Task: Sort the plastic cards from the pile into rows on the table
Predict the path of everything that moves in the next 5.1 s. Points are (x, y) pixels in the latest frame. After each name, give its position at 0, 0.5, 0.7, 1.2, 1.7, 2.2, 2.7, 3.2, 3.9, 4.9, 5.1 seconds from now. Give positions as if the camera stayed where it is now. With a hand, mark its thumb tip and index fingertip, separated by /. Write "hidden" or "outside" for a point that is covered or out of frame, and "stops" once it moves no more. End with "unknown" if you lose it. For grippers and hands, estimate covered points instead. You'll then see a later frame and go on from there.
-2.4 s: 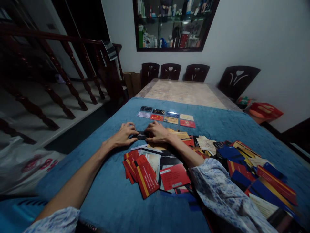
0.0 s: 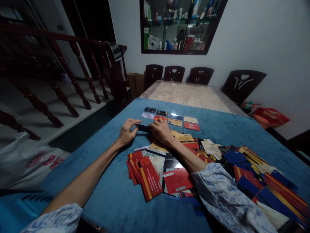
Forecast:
black card with white text: (144, 128) (144, 130) (145, 129) (144, 130) (146, 121) (150, 112) (151, 108) stops
left hand: (137, 127)/(141, 122) (137, 131)/(141, 126) (138, 133)/(142, 125) (140, 134)/(142, 125) (140, 126)/(144, 117) (145, 116)/(148, 110) (145, 111)/(148, 108) unknown
right hand: (150, 128)/(148, 127) (151, 132)/(147, 126) (151, 134)/(148, 125) (148, 135)/(148, 125) (150, 127)/(152, 119) (153, 118)/(154, 111) (153, 113)/(154, 109) (153, 113)/(154, 111) (154, 113)/(154, 110) (160, 122)/(157, 121) (161, 128)/(158, 127)

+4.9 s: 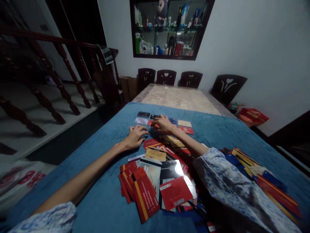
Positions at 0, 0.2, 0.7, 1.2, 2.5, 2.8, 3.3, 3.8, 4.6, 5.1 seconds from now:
red card with gold stripe: (152, 142) (152, 142) (150, 141) (149, 140) (146, 135) (146, 135) (146, 135) (145, 134) (143, 133) (136, 129)
left hand: (144, 138)/(149, 136) (145, 141)/(151, 141) (143, 142)/(149, 141) (144, 144)/(146, 140) (138, 137)/(144, 132) (139, 139)/(144, 131) (140, 139)/(145, 130) (139, 139)/(144, 129) (139, 137)/(141, 127) (131, 132)/(134, 125)
right hand: (154, 128)/(151, 127) (156, 135)/(152, 134) (155, 144)/(153, 141) (154, 142)/(151, 139) (157, 136)/(150, 130) (155, 138)/(149, 130) (154, 138)/(148, 129) (154, 137)/(148, 128) (152, 136)/(148, 127) (140, 135)/(143, 129)

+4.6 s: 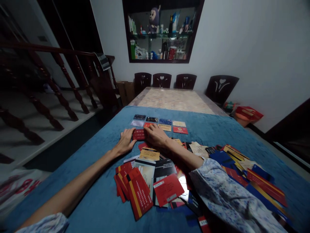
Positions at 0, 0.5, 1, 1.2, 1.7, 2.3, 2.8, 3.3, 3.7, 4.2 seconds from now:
red card with gold stripe: (139, 135) (132, 132) stops
yellow card with black stripe: (150, 154) (150, 154) (150, 154) (150, 154) (150, 154) (150, 154) (150, 154) (144, 151) (144, 149) (142, 146)
left hand: (135, 139)/(137, 130) (128, 135)/(131, 128) (128, 134)/(131, 128) (128, 134)/(130, 128) (127, 134)/(130, 128) (126, 135)/(130, 128) (137, 151)/(149, 150) (137, 149)/(145, 147) (139, 152)/(142, 146) (136, 145)/(138, 147)
right hand: (147, 137)/(144, 129) (136, 137)/(139, 131) (136, 134)/(139, 132) (136, 134)/(139, 132) (136, 134)/(138, 132) (140, 134)/(139, 130) (151, 144)/(149, 144) (147, 152)/(145, 149) (148, 155)/(145, 148) (146, 146)/(147, 148)

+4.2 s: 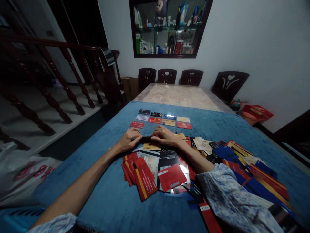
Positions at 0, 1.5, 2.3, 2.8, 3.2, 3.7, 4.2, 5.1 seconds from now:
yellow card with black stripe: (147, 138) (148, 133) (147, 134) (147, 135) (146, 133) (146, 133) (152, 128) (168, 122)
left hand: (141, 137)/(143, 139) (144, 135)/(146, 133) (139, 137)/(142, 131) (139, 138)/(143, 129) (140, 138)/(143, 128) (140, 137)/(143, 128) (145, 133)/(149, 124) (162, 125)/(164, 122)
right hand: (151, 139)/(151, 140) (151, 132)/(150, 131) (155, 137)/(150, 130) (154, 137)/(149, 129) (151, 138)/(149, 128) (151, 138)/(150, 128) (156, 133)/(156, 124) (173, 127)/(173, 123)

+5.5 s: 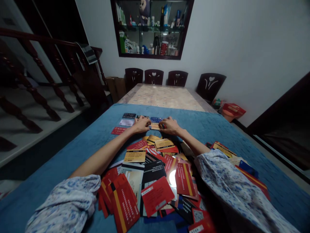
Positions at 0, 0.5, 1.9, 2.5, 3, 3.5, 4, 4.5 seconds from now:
yellow card with black stripe: (135, 156) (135, 156) (135, 156) (134, 156) (134, 154) (133, 151) (136, 147) (136, 143)
left hand: (148, 129)/(151, 126) (149, 129)/(152, 126) (144, 134)/(147, 134) (131, 151)/(133, 150) (131, 152)/(134, 151) (131, 156)/(133, 149) (129, 149)/(131, 149) (128, 145)/(131, 145)
right hand: (159, 130)/(159, 127) (161, 130)/(160, 128) (156, 129)/(153, 128) (139, 153)/(137, 149) (139, 152)/(136, 149) (139, 150)/(137, 147) (141, 149)/(138, 147) (144, 145)/(144, 147)

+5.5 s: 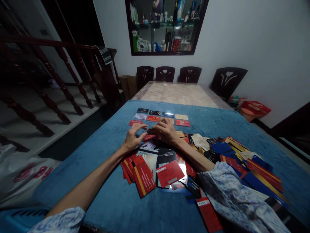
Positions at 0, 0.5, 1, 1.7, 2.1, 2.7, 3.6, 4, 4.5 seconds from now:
yellow card with black stripe: (148, 131) (147, 133) (148, 132) (148, 131) (149, 130) (162, 122) (167, 120) stops
left hand: (146, 133)/(148, 128) (141, 134)/(144, 134) (141, 136)/(145, 130) (143, 137)/(145, 127) (144, 134)/(146, 125) (154, 126)/(159, 119) (161, 121)/(164, 120) stops
right hand: (152, 131)/(150, 129) (154, 132)/(151, 131) (156, 135)/(152, 128) (155, 136)/(152, 126) (156, 134)/(154, 124) (167, 127)/(167, 121) (172, 124)/(172, 120) stops

